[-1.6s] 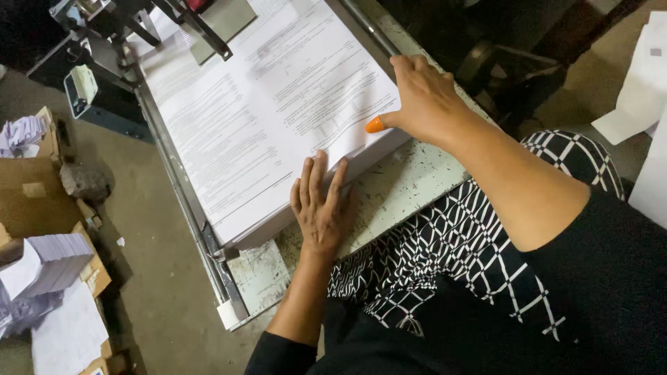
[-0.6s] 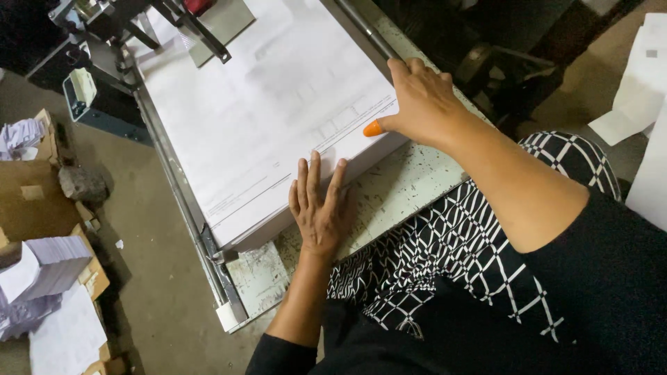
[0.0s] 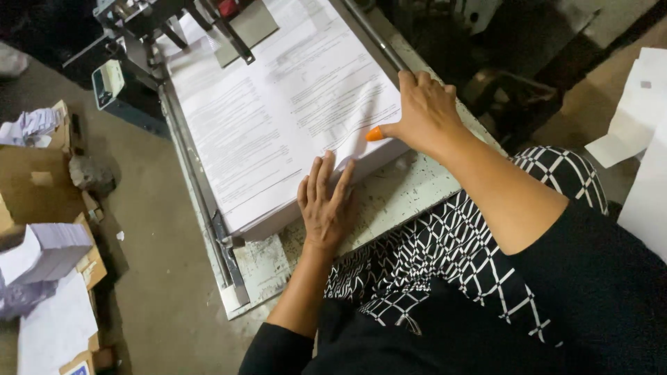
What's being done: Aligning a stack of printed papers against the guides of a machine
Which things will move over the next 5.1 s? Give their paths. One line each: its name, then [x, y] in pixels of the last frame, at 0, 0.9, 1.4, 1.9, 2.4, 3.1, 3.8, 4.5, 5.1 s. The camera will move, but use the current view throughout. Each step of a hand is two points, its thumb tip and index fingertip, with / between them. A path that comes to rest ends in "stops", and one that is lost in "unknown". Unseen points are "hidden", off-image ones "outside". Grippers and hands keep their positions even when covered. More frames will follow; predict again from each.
right hand: [366, 138]/[404, 77] [374, 134]/[404, 72] [377, 133]/[403, 72] [381, 132]/[401, 73] [377, 131]/[404, 73] [381, 128]/[404, 74] stops

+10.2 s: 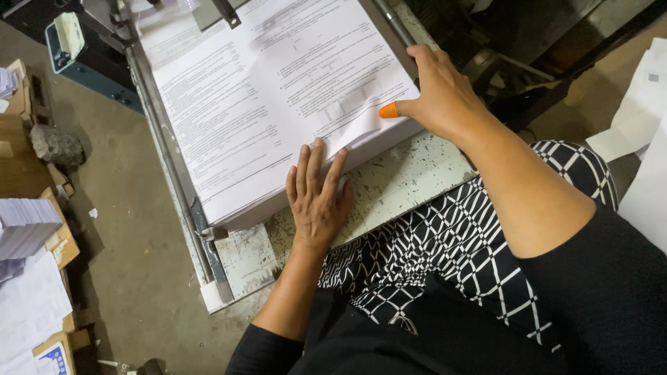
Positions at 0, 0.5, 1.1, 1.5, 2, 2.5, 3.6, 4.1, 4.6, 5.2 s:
left hand: [345, 177]/[342, 150] [343, 175]/[345, 152] [342, 176]/[343, 150] [344, 174]/[347, 152] [343, 176]/[347, 152] [346, 178]/[346, 150] [342, 175]/[346, 151] [343, 174]/[348, 151] [344, 174]/[350, 152] [321, 188]/[361, 144]

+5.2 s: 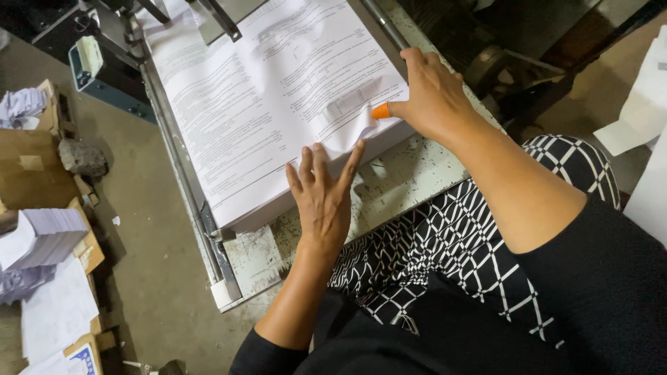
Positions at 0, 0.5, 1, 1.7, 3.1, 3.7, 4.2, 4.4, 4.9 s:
left hand: [322, 189]/[357, 145] [356, 174]/[359, 141] [353, 178]/[359, 147] [354, 178]/[357, 146] [352, 170]/[354, 145] stops

